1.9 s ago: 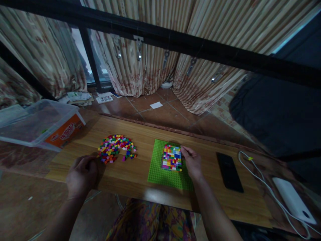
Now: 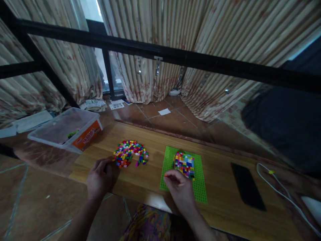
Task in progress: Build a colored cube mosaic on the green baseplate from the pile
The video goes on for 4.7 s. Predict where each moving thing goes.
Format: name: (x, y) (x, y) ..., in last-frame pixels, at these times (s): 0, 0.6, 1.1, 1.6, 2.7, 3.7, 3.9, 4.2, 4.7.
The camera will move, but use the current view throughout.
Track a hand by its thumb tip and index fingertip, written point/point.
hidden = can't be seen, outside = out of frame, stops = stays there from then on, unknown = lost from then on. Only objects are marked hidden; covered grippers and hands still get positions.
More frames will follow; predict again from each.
small toy brick: (166, 176) (196, 161) (193, 159) (193, 159) hidden hidden hidden hidden hidden
small pale toy brick: hidden hidden hidden hidden (147, 162) (145, 163) (157, 168) (196, 163) (191, 160)
left hand: (109, 165)/(112, 162) (110, 163)/(111, 162) (110, 164)/(111, 162) (111, 164)/(111, 162) (109, 165)/(113, 163) (121, 167)/(124, 163) (138, 163)/(141, 160) (159, 166)/(162, 163) (193, 175)/(191, 162)
right hand: (166, 178)/(164, 176) (198, 162)/(195, 162) (195, 160)/(192, 161) (194, 160)/(192, 161) (149, 167)/(146, 163) (148, 165)/(146, 166) (160, 169)/(156, 167) (196, 165)/(192, 163) (194, 160)/(189, 160)

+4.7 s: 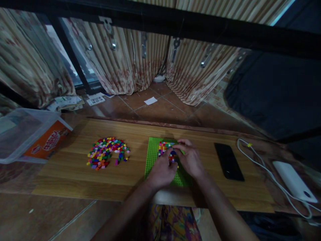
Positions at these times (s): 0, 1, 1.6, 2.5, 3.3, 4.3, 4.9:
small toy brick: hidden hidden hidden hidden hidden (125, 162) (181, 157)
left hand: (176, 163)/(174, 150) (178, 161)/(175, 150) (178, 161)/(178, 150) (181, 156)/(180, 151) (182, 162)/(174, 150) (118, 177)/(121, 172) (158, 171)/(160, 163)
right hand: (176, 148)/(172, 148) (179, 152)/(176, 149) (177, 149)/(172, 149) (177, 147)/(175, 148) (182, 144)/(180, 145) (126, 163)/(127, 164) (183, 158)/(178, 156)

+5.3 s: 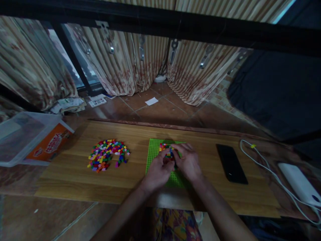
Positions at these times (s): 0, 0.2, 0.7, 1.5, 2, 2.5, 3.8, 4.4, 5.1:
left hand: (173, 163)/(172, 151) (175, 163)/(174, 150) (174, 163)/(176, 150) (175, 162)/(176, 149) (176, 162)/(177, 151) (131, 180)/(135, 171) (166, 163)/(169, 154) (169, 160)/(175, 157) (169, 160)/(175, 154)
right hand: (174, 150)/(169, 147) (174, 150)/(170, 150) (175, 150)/(172, 149) (174, 147)/(174, 144) (173, 147)/(174, 145) (142, 165)/(139, 163) (175, 150)/(172, 150) (173, 149)/(170, 150) (171, 146)/(172, 144)

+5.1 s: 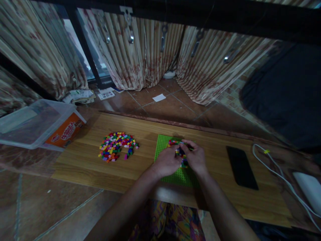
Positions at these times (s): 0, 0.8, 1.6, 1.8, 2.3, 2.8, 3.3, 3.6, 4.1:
small blue toy brick: hidden hidden hidden hidden (159, 162) (167, 170) (179, 164) (179, 160) (176, 146)
left hand: (178, 157)/(185, 152) (130, 160)/(131, 154) (130, 154)/(131, 147) (132, 152)/(132, 145) (159, 164)/(157, 152) (170, 174)/(165, 166) (173, 168)/(172, 163) (177, 167)/(178, 163) (177, 159)/(181, 151)
right hand: (181, 144)/(181, 142) (188, 145)/(187, 142) (182, 155)/(181, 152) (183, 157)/(181, 154) (161, 165)/(153, 159) (169, 174)/(163, 174) (181, 165)/(179, 157) (181, 163)/(178, 159) (179, 147)/(177, 145)

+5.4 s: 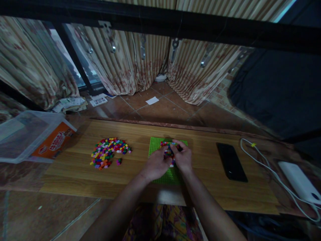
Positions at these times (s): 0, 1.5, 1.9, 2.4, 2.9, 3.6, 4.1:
left hand: (170, 159)/(174, 151) (166, 149)/(169, 147) (166, 150)/(169, 146) (166, 148)/(166, 145) (165, 150)/(167, 152) (153, 156)/(156, 148) (120, 167)/(119, 162)
right hand: (171, 144)/(171, 141) (183, 148)/(181, 146) (183, 149)/(181, 147) (183, 150)/(181, 148) (182, 150)/(180, 149) (181, 153)/(179, 150) (181, 153)/(179, 151)

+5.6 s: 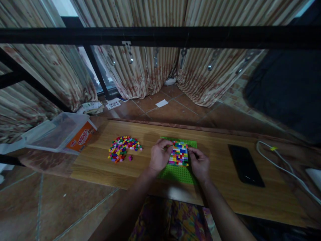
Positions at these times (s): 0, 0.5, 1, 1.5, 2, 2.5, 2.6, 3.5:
left hand: (171, 147)/(174, 147) (174, 146)/(176, 145) (172, 146)/(175, 145) (173, 144)/(175, 147) (172, 146)/(175, 146) (106, 149)/(107, 146) (96, 151)/(98, 146) (103, 147)/(105, 142)
right hand: (190, 151)/(187, 150) (190, 151)/(187, 149) (190, 151)/(187, 149) (189, 151)/(186, 150) (190, 151)/(186, 150) (201, 150)/(200, 147) (192, 154)/(191, 150) (135, 164)/(133, 166)

